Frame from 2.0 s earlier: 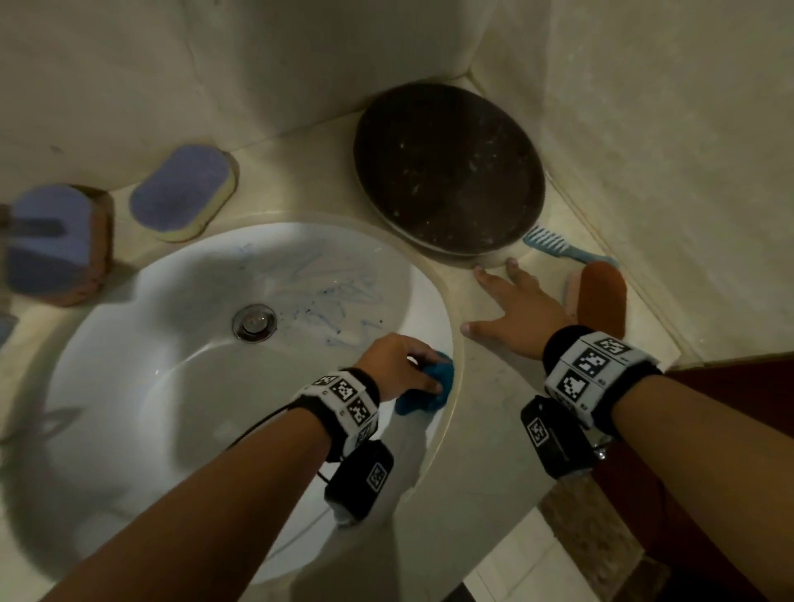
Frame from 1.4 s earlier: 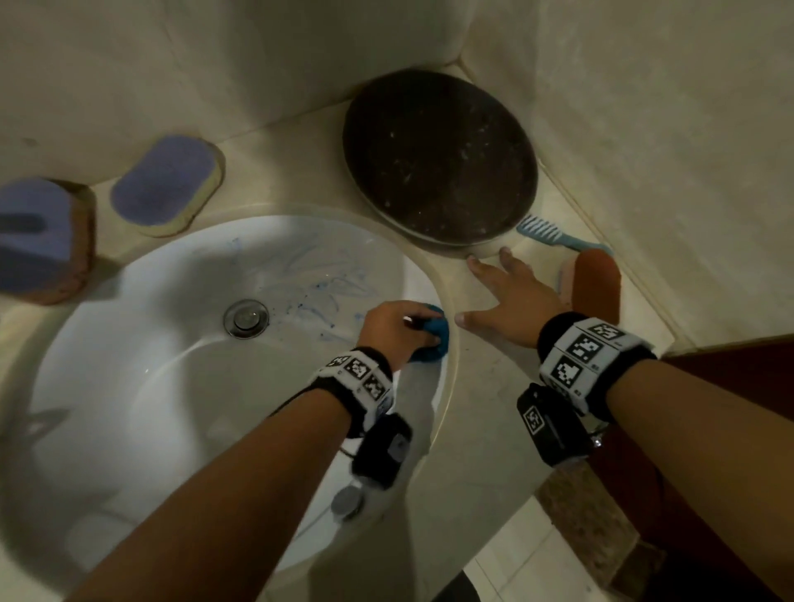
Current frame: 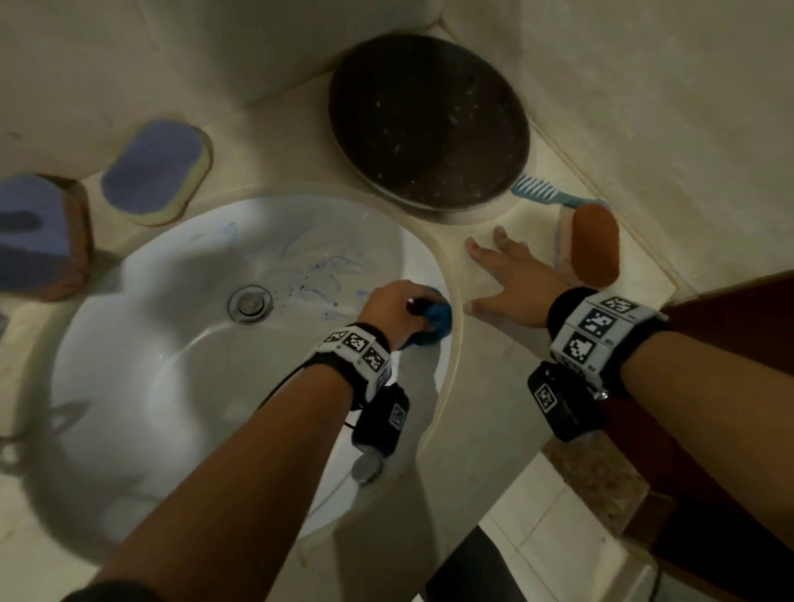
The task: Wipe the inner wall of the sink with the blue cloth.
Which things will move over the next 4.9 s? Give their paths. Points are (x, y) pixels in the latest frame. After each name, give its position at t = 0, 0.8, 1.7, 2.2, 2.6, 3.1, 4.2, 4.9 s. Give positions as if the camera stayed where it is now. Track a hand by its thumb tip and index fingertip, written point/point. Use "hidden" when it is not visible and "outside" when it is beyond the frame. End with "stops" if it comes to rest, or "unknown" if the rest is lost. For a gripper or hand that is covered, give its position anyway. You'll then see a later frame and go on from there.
blue cloth: (433, 323) (408, 392) (379, 430) (420, 378) (431, 358) (418, 287) (415, 263) (290, 251)
left hand: (431, 323)/(437, 302) (408, 390)/(418, 373) (379, 425)/(392, 410) (420, 390)/(433, 353) (434, 361)/(439, 338) (422, 287)/(412, 265) (423, 268)/(410, 248) (287, 247)/(270, 231)
right hand: (463, 305)/(472, 236) (463, 304)/(473, 236) (463, 306)/(470, 237) (463, 303)/(471, 236) (463, 304)/(470, 235) (458, 281)/(477, 217) (458, 282)/(475, 218) (296, 162)/(271, 123)

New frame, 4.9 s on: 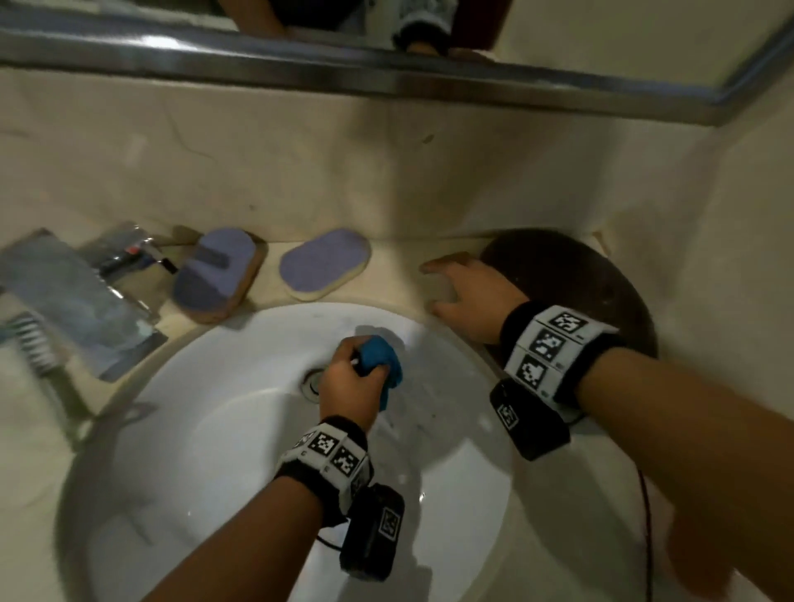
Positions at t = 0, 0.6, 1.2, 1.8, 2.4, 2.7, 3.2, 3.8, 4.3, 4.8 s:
blue cloth: (381, 365) (356, 334) (339, 334) (353, 332) (402, 344) (350, 331) (401, 341) (424, 350) (346, 334) (315, 340)
left hand: (380, 360)/(374, 340) (354, 331)/(343, 326) (334, 334)/(318, 323) (355, 328)/(345, 323) (404, 343)/(397, 333) (349, 327)/(339, 322) (398, 337)/(389, 327) (419, 347)/(412, 337) (339, 333)/(331, 329) (306, 341)/(298, 335)
right hand: (428, 304)/(423, 264) (403, 297)/(398, 252) (388, 299)/(393, 251) (388, 300)/(393, 250) (388, 298)/(393, 250) (394, 301)/(392, 258) stops

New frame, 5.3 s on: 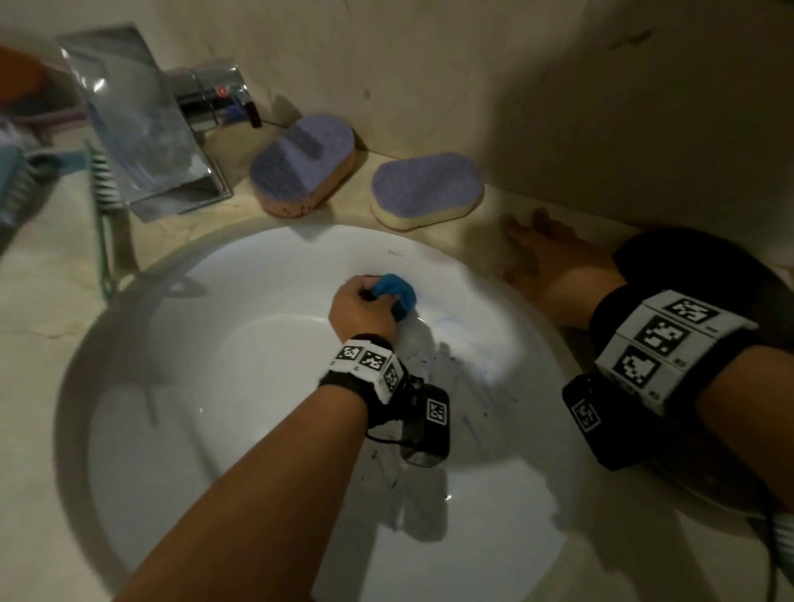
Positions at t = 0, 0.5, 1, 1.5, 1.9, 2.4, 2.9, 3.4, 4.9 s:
blue cloth: (395, 293) (333, 290) (402, 303) (455, 324) (474, 330) (499, 349) (512, 367) (509, 379) (510, 371)
left hand: (381, 295)/(379, 285) (331, 301)/(309, 276) (401, 308)/(397, 292) (451, 321)/(446, 307) (470, 329)/(467, 314) (498, 352)/(502, 334) (510, 367)/(511, 353) (516, 395)/(518, 371) (510, 376)/(519, 360)
right hand: (497, 266)/(504, 216) (497, 267)/(505, 216) (499, 265)/(507, 214) (499, 265)/(506, 215) (499, 266)/(508, 216) (500, 267)/(508, 215) (498, 264)/(508, 213) (564, 338)/(572, 261) (565, 334)/(604, 274)

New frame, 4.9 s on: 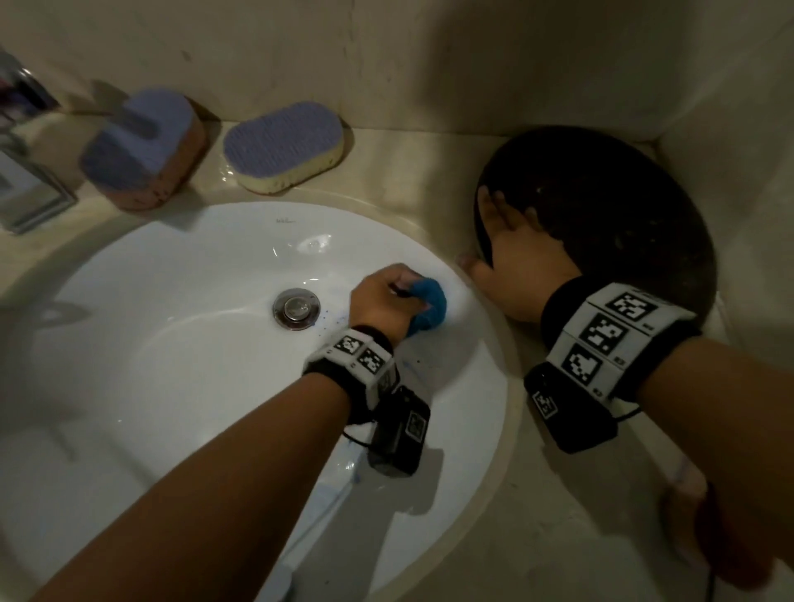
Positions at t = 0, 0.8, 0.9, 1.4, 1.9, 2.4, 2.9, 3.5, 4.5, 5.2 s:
blue cloth: (427, 304) (450, 359) (449, 355) (359, 313) (412, 336) (422, 337) (430, 406) (401, 346) (418, 429) (394, 472)
left hand: (429, 309)/(431, 291) (441, 353)/(450, 337) (440, 356)/(451, 339) (349, 317)/(355, 296) (399, 338)/(409, 328) (409, 342)/(424, 329) (419, 396)/(430, 383) (388, 341)/(401, 328) (404, 436)/(435, 407) (396, 455)/(422, 447)
right hand: (461, 253)/(483, 187) (464, 255)/(483, 188) (463, 255)/(483, 187) (399, 219)/(391, 167) (399, 217)/(384, 164) (399, 217)/(384, 165) (397, 217)/(384, 164) (397, 215)/(384, 163) (407, 237)/(396, 179) (516, 443)/(556, 378)

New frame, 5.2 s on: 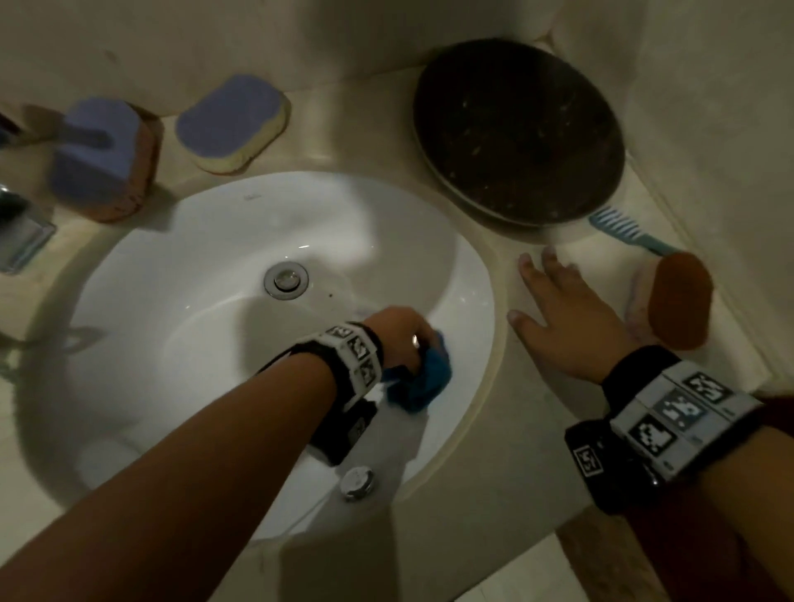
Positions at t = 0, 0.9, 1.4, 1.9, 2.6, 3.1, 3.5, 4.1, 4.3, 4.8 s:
blue cloth: (422, 376) (428, 426) (337, 303) (355, 294) (401, 327) (413, 362) (401, 377) (356, 317) (362, 306) (375, 266)
left hand: (419, 362)/(438, 350) (416, 420)/(442, 408) (329, 294)/(340, 281) (351, 303)/(358, 282) (394, 324)/(404, 308) (396, 369)/(421, 346) (379, 375)/(408, 376) (360, 300)/(340, 277) (365, 255)/(327, 265) (314, 323)/(290, 269)
right hand: (509, 312)/(525, 254) (507, 311)/(522, 256) (444, 283)/(437, 221) (386, 192)/(351, 141) (396, 191)/(348, 138) (395, 190)/(347, 139) (394, 193)/(348, 141) (412, 247)/(378, 213) (405, 316)/(370, 246) (418, 219)/(377, 193)

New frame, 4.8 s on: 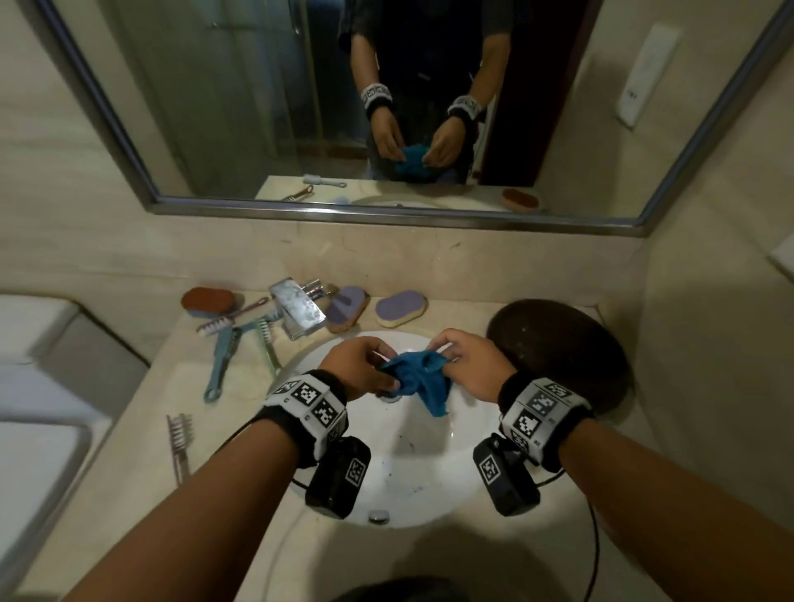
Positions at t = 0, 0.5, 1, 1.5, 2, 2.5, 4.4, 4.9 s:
blue cloth: (421, 376) (372, 377) (380, 405) (394, 382) (386, 385) (381, 387) (391, 398) (364, 413)
left hand: (395, 385)/(395, 366) (373, 349)/(372, 363) (353, 337)/(345, 335) (395, 395)/(389, 360) (377, 348)/(372, 336) (371, 347)/(358, 346) (311, 525)/(264, 446) unknown
right hand: (442, 368)/(429, 355) (412, 371)/(408, 356) (404, 391)/(405, 381) (406, 369)/(394, 341) (405, 379)/(396, 354) (401, 364)/(391, 362) (395, 396)/(391, 382) (369, 415)/(360, 400)

